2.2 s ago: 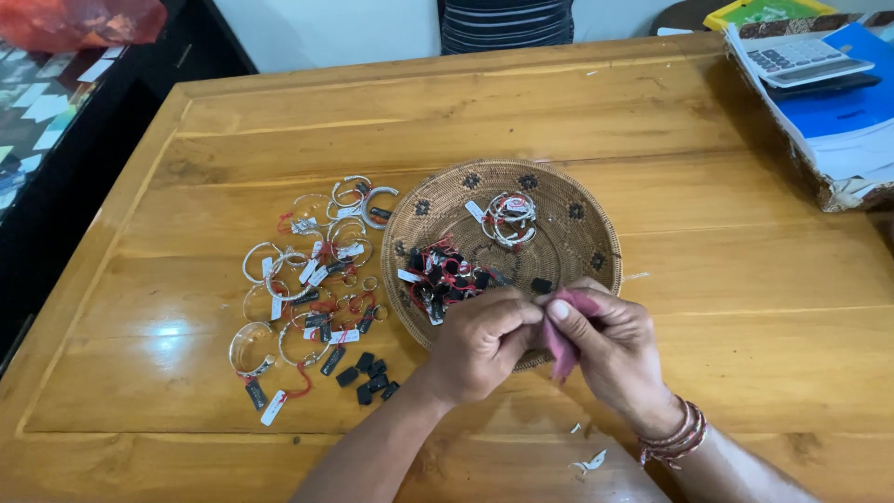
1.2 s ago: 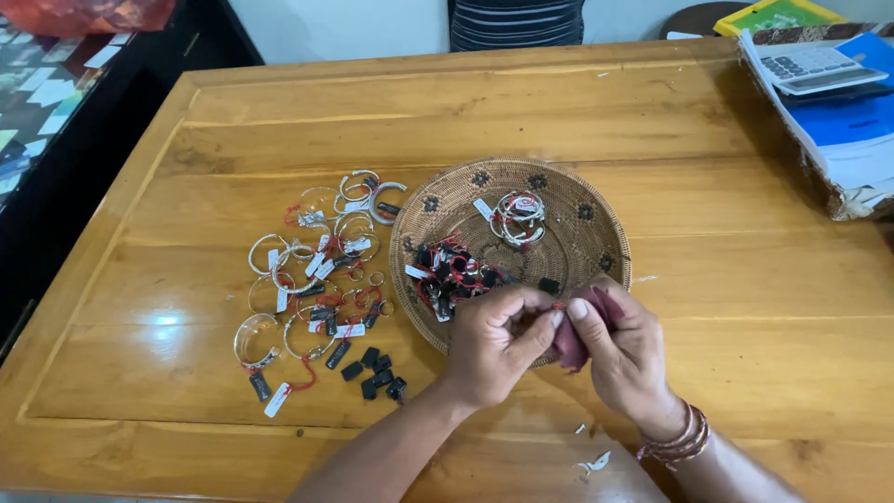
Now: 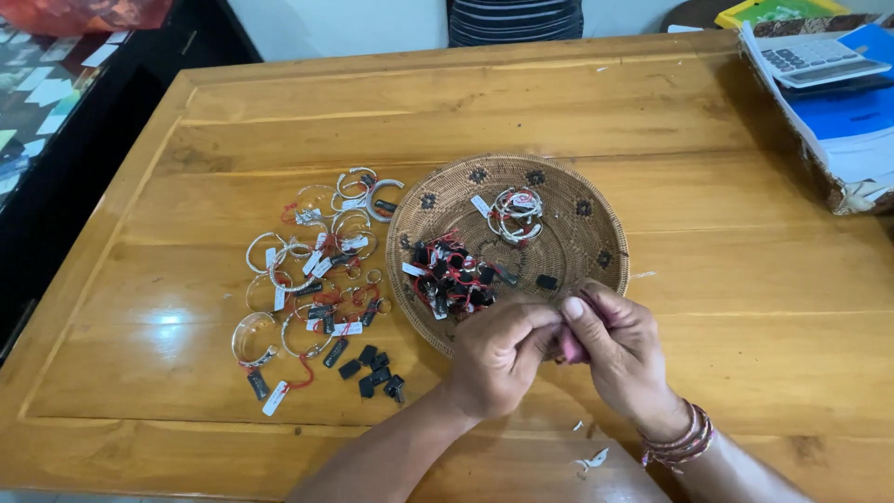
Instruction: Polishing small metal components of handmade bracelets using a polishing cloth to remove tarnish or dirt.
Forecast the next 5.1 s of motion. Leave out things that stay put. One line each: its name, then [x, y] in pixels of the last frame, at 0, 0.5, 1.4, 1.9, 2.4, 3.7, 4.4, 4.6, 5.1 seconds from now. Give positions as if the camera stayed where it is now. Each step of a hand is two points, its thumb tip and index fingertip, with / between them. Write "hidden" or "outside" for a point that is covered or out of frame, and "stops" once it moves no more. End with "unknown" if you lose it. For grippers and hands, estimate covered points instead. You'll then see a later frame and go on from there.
maroon polishing cloth: [571, 342] [581, 341] [554, 328] [556, 330] [556, 328] [549, 340] [558, 346] [559, 327] [544, 349]
left hand: [558, 323]/[563, 319] [558, 318]/[555, 322] [537, 309]/[540, 322] [548, 308]/[529, 333] [542, 300]/[539, 324] [530, 303]/[534, 312] [543, 320]/[552, 305] [539, 324]/[551, 311] [535, 312]/[546, 328]
right hand: [569, 303]/[572, 343] [572, 305]/[583, 341] [555, 306]/[548, 306] [564, 305]/[559, 301] [556, 310]/[561, 317] [559, 315]/[551, 328] [550, 317]/[553, 345] [549, 308]/[552, 336] [542, 335]/[545, 333]

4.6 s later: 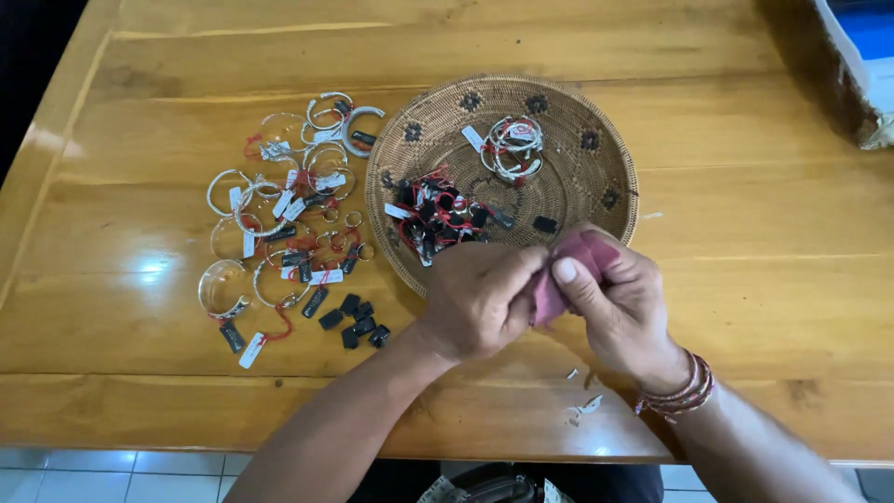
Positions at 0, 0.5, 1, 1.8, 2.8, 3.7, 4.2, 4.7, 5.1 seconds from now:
maroon polishing cloth: [562, 279] [544, 304] [564, 298] [603, 291] [594, 288] [568, 318] [577, 272] [559, 281] [591, 253]
silver band ring with red string and tag: [549, 266] [546, 271] [554, 276] hidden hidden [563, 285] [537, 246] [544, 255] [551, 263]
left hand: [539, 277]/[553, 262] [536, 264]/[547, 281] [548, 277]/[546, 284] [569, 291]/[564, 277] [580, 301]/[566, 304] [548, 272]/[552, 291] [515, 234]/[530, 269] [561, 252]/[565, 294] [566, 281]/[557, 245]
right hand: [551, 258]/[553, 289] [542, 290]/[545, 287] [560, 294]/[560, 293] [610, 247]/[612, 282] [580, 267]/[576, 308] [561, 304]/[555, 300] [588, 267]/[574, 238] [555, 282]/[550, 273] [581, 254]/[567, 259]

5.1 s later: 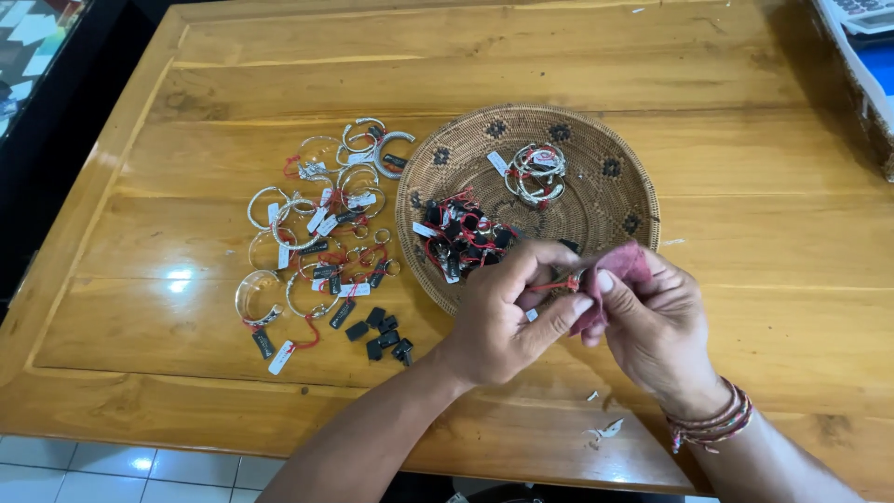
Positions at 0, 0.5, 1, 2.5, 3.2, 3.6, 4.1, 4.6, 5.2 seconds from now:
maroon polishing cloth: [612, 275] [674, 255] [597, 294] [604, 291] [614, 301] [606, 299] [629, 293] [633, 290] [640, 312]
silver band ring with red string and tag: [573, 282] [575, 277] [570, 283] [576, 280] [587, 290] [582, 291] [572, 265] [578, 276] [592, 285]
left hand: [587, 301]/[579, 265] [577, 292]/[585, 256] [574, 299]/[580, 263] [575, 299]/[576, 272] [577, 316]/[586, 278] [575, 309]/[589, 277] [554, 273]/[575, 263] [563, 283]/[584, 272] [579, 293]/[569, 299]
right hand: [602, 275]/[588, 280] [660, 232]/[647, 239] [583, 308]/[572, 292] [596, 301]/[571, 304] [608, 322]/[586, 314] [598, 326]/[582, 308] [650, 288]/[624, 311] [585, 292]/[609, 267] [598, 287]/[612, 282]

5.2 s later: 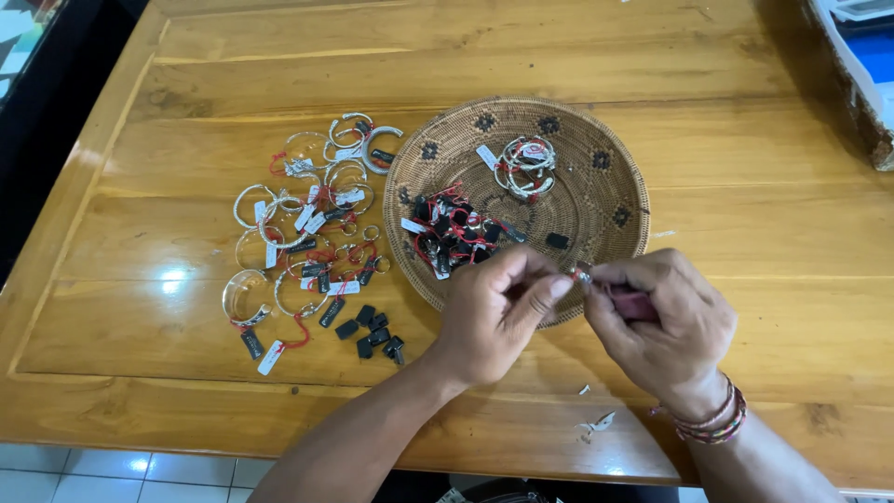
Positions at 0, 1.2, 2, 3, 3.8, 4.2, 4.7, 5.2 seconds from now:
maroon polishing cloth: [630, 303] [625, 259] [563, 289] [572, 298] [569, 301] [571, 303] [573, 299] [596, 271]
silver band ring with red string and tag: [581, 277] [555, 260] hidden [569, 274] [565, 278] [566, 279] [567, 278] [534, 245]
left hand: [568, 285]/[558, 292] [543, 259]/[565, 248] [565, 271]/[568, 260] [578, 292]/[586, 284] [566, 296]/[566, 284] [570, 298]/[571, 287] [570, 292]/[569, 286] [544, 258]/[545, 224]
right hand: [587, 279]/[602, 273] [627, 251]/[609, 266] [571, 288]/[565, 284] [583, 285]/[577, 288] [572, 287]/[571, 290] [575, 288]/[571, 310] [578, 288]/[572, 297] [624, 262]/[609, 261]

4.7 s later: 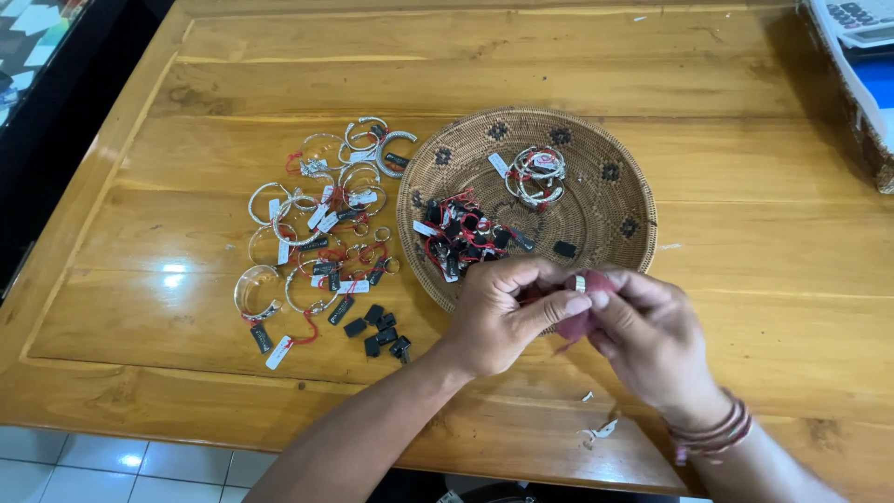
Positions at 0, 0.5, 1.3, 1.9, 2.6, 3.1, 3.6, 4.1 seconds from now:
maroon polishing cloth: [584, 306] [608, 279] [651, 261] [607, 251] [600, 268] stops
silver band ring with red string and tag: [580, 284] [550, 251] hidden hidden hidden hidden hidden hidden
left hand: [583, 297]/[581, 292] [558, 263]/[561, 231] [399, 263]/[386, 265] [493, 283]/[501, 271] [505, 245]/[508, 237] [489, 238]/[490, 219] [463, 204]/[471, 198] [464, 221]/[462, 220]
right hand: [589, 295]/[583, 304] [636, 271]/[622, 269] [684, 249]/[674, 252] [616, 251]/[621, 242] [616, 270]/[617, 265] [612, 273]/[615, 271] [613, 275]/[613, 271] [606, 278]/[608, 274]

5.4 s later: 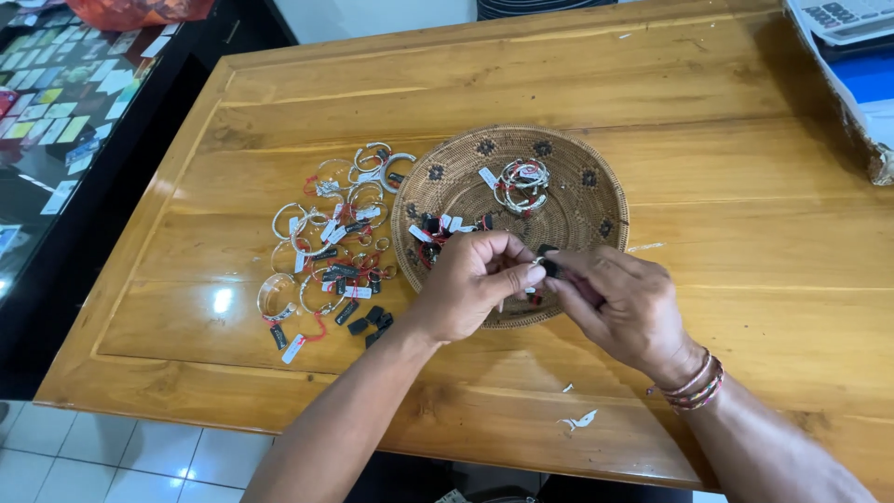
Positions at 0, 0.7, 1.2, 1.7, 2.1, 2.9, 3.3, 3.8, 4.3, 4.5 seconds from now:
maroon polishing cloth: hidden [604, 288] [617, 306] hidden hidden [557, 282] [550, 280] [581, 265] [555, 284] [563, 289]
patterned silver ring with red string and tag: [536, 263] [561, 269] [543, 270] [440, 245] [446, 233] [532, 254] [536, 261] [543, 270] hidden hidden
small black ring holder: [549, 267] [576, 275] [581, 289] [465, 375] [452, 358] [451, 353] hidden hidden hidden hidden
left hand: [539, 273]/[536, 275] [555, 272]/[553, 284] [546, 271]/[542, 282] [438, 253]/[437, 257] [448, 237]/[460, 255] [530, 267]/[530, 265] [553, 285]/[542, 294] [544, 278]/[542, 279] [556, 290]/[555, 297] [552, 287]/[552, 300]
right hand: [553, 277]/[551, 258] [568, 284]/[574, 261] [568, 298]/[575, 273] [469, 385]/[464, 367] [468, 376]/[458, 354] [573, 273]/[575, 256] [561, 254]/[553, 276] [593, 243]/[580, 255] [557, 268]/[549, 271] [562, 261]/[558, 282]

